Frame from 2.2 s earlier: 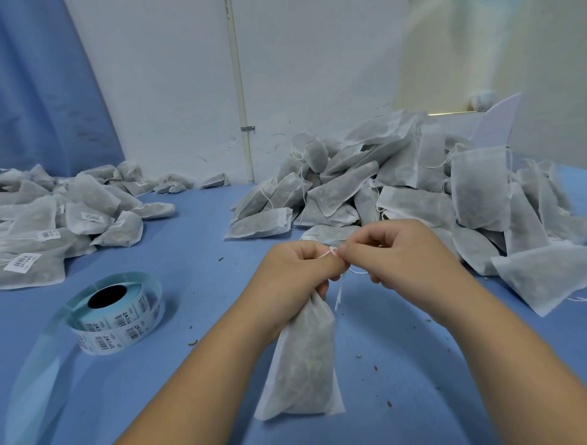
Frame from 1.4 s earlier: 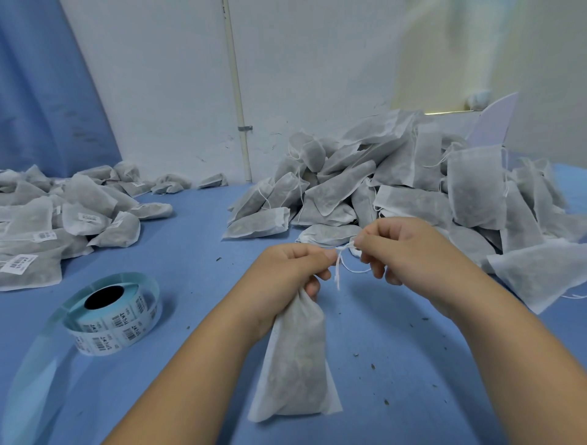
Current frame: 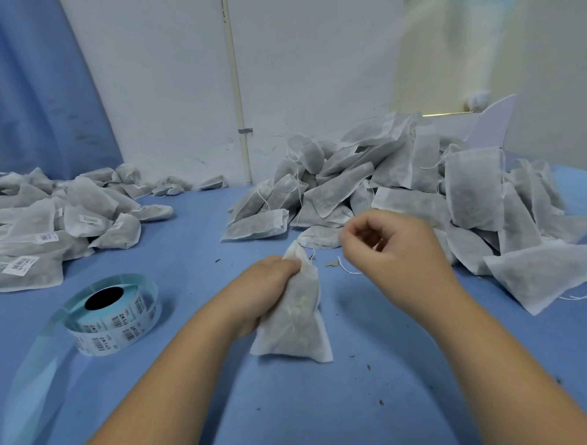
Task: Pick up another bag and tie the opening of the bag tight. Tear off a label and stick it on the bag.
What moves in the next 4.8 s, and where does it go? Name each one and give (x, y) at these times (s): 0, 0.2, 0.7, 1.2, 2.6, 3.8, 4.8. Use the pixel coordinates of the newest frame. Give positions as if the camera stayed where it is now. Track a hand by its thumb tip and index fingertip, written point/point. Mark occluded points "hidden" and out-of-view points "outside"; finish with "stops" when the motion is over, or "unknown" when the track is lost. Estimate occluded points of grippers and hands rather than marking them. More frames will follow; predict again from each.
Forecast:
white filled drawstring bag: (295, 312) (297, 300) (294, 279) (283, 264) outside outside (19, 386)
label roll with blue backing strip: (110, 317) (110, 317) (110, 317) (110, 317) (79, 330) (101, 320) (137, 334)
left hand: (300, 260)/(305, 274) (286, 243)/(293, 253) (294, 257)/(314, 258) (301, 249)/(315, 256) outside outside/(19, 341) (16, 380)/(44, 371)
right hand: (341, 239)/(343, 248) (312, 271)/(315, 277) (307, 276)/(303, 276) (307, 281)/(286, 262) (71, 314)/(57, 326) (53, 328)/(50, 328) (85, 341)/(84, 339)

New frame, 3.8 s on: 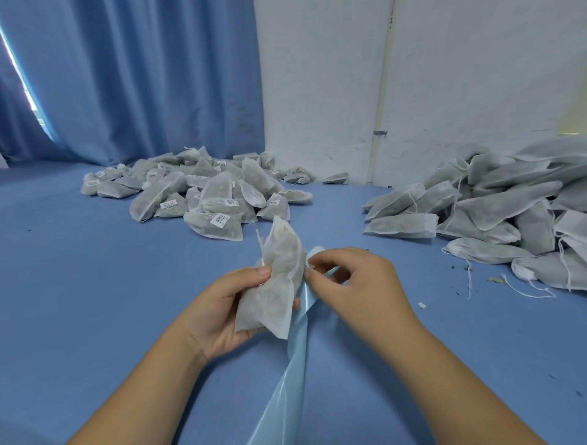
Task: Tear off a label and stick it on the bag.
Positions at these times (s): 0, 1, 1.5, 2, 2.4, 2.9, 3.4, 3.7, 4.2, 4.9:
white filled drawstring bag: (274, 283) (295, 307) (287, 304) (242, 262) (403, 254) (463, 287) (481, 293) (473, 288) (468, 280) (498, 283)
white barcode label: hidden hidden (331, 277) (395, 261) (483, 263) (525, 274) hidden hidden hidden (498, 277)
label roll with blue backing strip: (318, 275) (331, 295) (324, 294) (303, 275) stops
left hand: (277, 282)/(296, 275) (294, 302)/(308, 301) (285, 298)/(300, 298) (249, 257)/(259, 262) (409, 244)/(412, 250) (472, 288)/(472, 289) (489, 299)/(492, 300) (501, 299)/(494, 305) (480, 282)/(500, 286) (492, 283)/(507, 281)
right hand: (306, 272)/(306, 272) (322, 288)/(316, 287) (335, 276)/(332, 279) (405, 257)/(399, 258) (490, 261)/(489, 262) (539, 276)/(537, 282) (514, 266)/(518, 274) (495, 277)/(494, 280) (479, 286)/(459, 276) (508, 261)/(503, 266)

